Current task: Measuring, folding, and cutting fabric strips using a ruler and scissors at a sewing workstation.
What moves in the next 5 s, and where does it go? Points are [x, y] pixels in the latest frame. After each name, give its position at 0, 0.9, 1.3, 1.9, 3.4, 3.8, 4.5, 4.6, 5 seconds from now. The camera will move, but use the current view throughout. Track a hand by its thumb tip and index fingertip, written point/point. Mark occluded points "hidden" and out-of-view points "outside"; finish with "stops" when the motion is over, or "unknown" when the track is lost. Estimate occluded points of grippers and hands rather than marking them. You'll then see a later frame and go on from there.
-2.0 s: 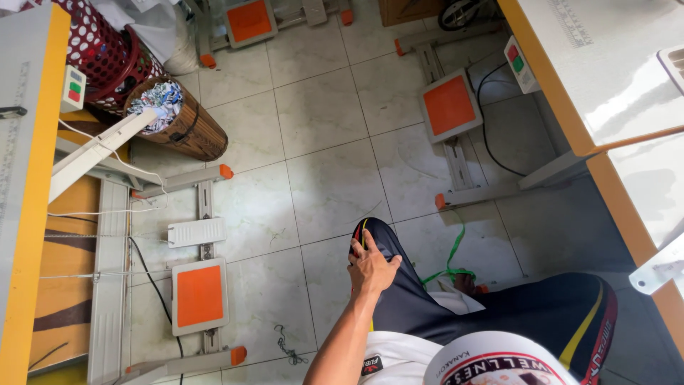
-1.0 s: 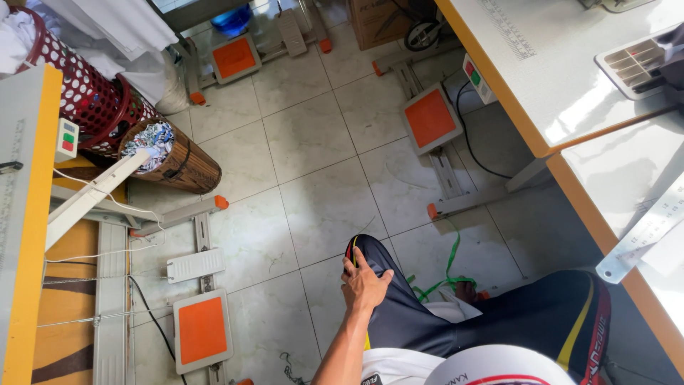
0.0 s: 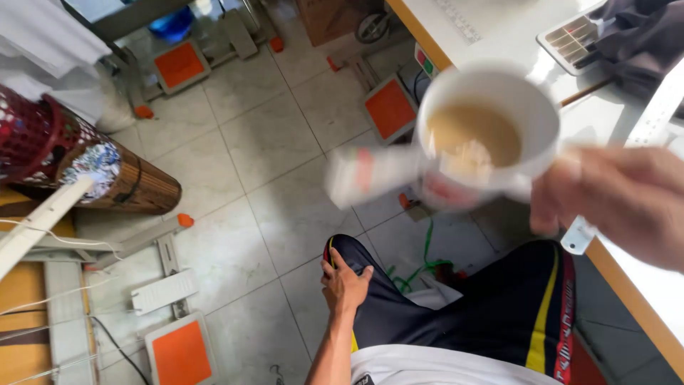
white coffee mug with spoon: [483, 139] outside outside stops
left hand: [369, 268]/[331, 252] [376, 263]/[336, 250] [371, 265]/[331, 248] [512, 289]/[505, 246] unknown
right hand: [554, 130]/[539, 202] outside/[527, 24] [628, 59]/[643, 72] outside outside outside outside outside outside

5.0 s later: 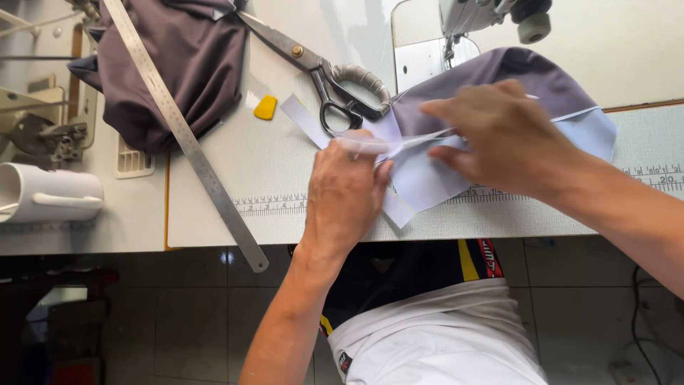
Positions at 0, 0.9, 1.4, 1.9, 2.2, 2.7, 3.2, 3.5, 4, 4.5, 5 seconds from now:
white fabric strip: [411, 141] outside [559, 112] [446, 119] [428, 135] [554, 202] [550, 204] [614, 216] [598, 181] [472, 111] [483, 121]
white fabric strip: [323, 141] [208, 179] stops
purple and pale blue fabric piece: [502, 107] [463, 111] [382, 193] [235, 228] [227, 233] [278, 226] [443, 201] [449, 195] [465, 184] [456, 189] [447, 197]
left hand: [387, 164]/[377, 149] [375, 188]/[384, 153] [177, 219]/[178, 205] [169, 186]/[179, 179] [149, 190]/[163, 182] [235, 237]/[264, 211] [548, 53]/[528, 88] [419, 92]/[411, 115] [407, 111]/[413, 94] [432, 96]/[436, 78] [425, 107]/[431, 86]
right hand: [438, 153]/[427, 107] [455, 95]/[475, 92] [495, 194]/[503, 206] [455, 151]/[460, 113] [411, 166]/[415, 114] [527, 145]/[537, 140] [564, 203]/[556, 194] [536, 147]/[529, 149] [563, 141]/[566, 140] [452, 106]/[454, 109] [509, 150]/[536, 124]

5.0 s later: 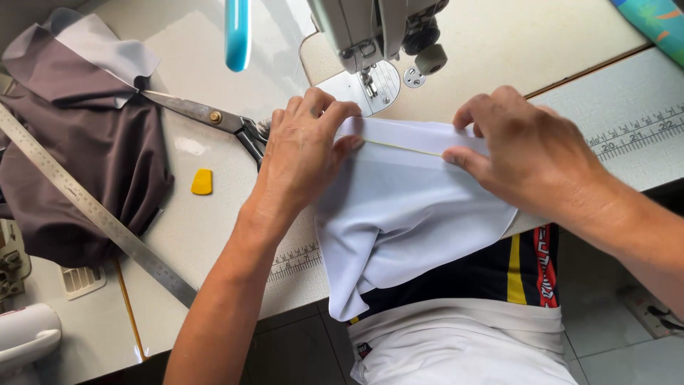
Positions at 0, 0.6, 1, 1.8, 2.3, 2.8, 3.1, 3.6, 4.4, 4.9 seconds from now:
white fabric strip: [417, 137] [424, 134] [442, 135] [450, 132] [446, 132] [448, 124] [448, 130] [455, 145] [476, 170] [464, 251]
purple and pale blue fabric piece: [411, 209] [417, 205] [424, 198] [432, 198] [434, 194] [436, 187] [440, 191] [437, 205] [461, 204] [471, 258]
left hand: [357, 138]/[355, 117] [382, 137]/[386, 104] [387, 130]/[384, 126] [368, 119]/[374, 118] [373, 125]/[380, 120] [373, 127]/[377, 120] [378, 136]/[376, 126] [376, 131]/[377, 127] [372, 180]/[379, 182] [311, 244]/[328, 229]
right hand: [450, 158]/[468, 126] [468, 152]/[473, 138] [493, 156]/[488, 142] [515, 127]/[514, 118] [532, 131]/[513, 130] [542, 133]/[516, 121] [531, 153]/[518, 127] [527, 160]/[533, 152] [590, 173]/[577, 164] [635, 222]/[581, 190]

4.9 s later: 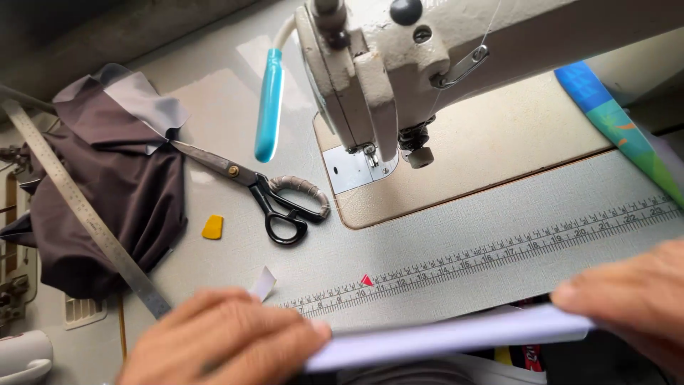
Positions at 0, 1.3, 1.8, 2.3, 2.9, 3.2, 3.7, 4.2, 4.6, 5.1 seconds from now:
white fabric strip: [444, 340] [440, 280] [455, 280] [492, 265] [500, 258] [488, 271] [453, 272] [435, 274] [436, 278] [444, 285]
purple and pale blue fabric piece: [449, 348] [392, 218] [398, 217] [411, 214] [416, 211] [420, 211] [418, 223] [429, 232] [438, 240] [449, 244]
left hand: [309, 325]/[325, 313] [377, 323]/[364, 292] [418, 314]/[406, 285] [472, 286]/[475, 267] [485, 272]/[478, 259] [469, 287]/[467, 280] [442, 293]/[446, 287] [450, 303]/[452, 272] [441, 302]/[440, 296] [455, 312]/[448, 302]
right hand: [596, 325]/[551, 287] [513, 271]/[505, 256] [533, 267]/[524, 255] [547, 278]/[547, 252] [532, 257]/[541, 237] [515, 271]/[510, 249] [491, 279]/[487, 270] [466, 283]/[460, 279] [474, 289]/[456, 284] [477, 289]/[473, 295]

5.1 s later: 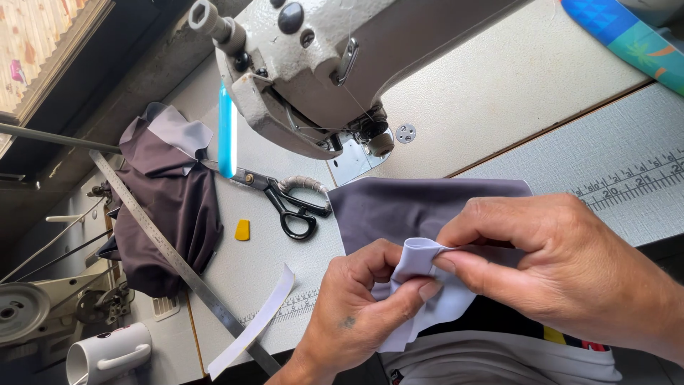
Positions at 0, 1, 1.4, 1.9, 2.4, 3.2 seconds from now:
white fabric strip: [415, 260] [419, 267] [418, 265] [421, 271] [432, 265] [429, 255]
left hand: [431, 285]/[426, 276] [435, 279]/[441, 269] [426, 277]/[441, 269] [431, 280]/[440, 274] [419, 279]/[440, 260] [427, 273]/[426, 264]
right hand: [441, 261]/[439, 268] [454, 286]/[430, 263] [456, 279]/[431, 260] [452, 277]/[437, 265] [456, 271]/[451, 278] [456, 276]/[441, 268]

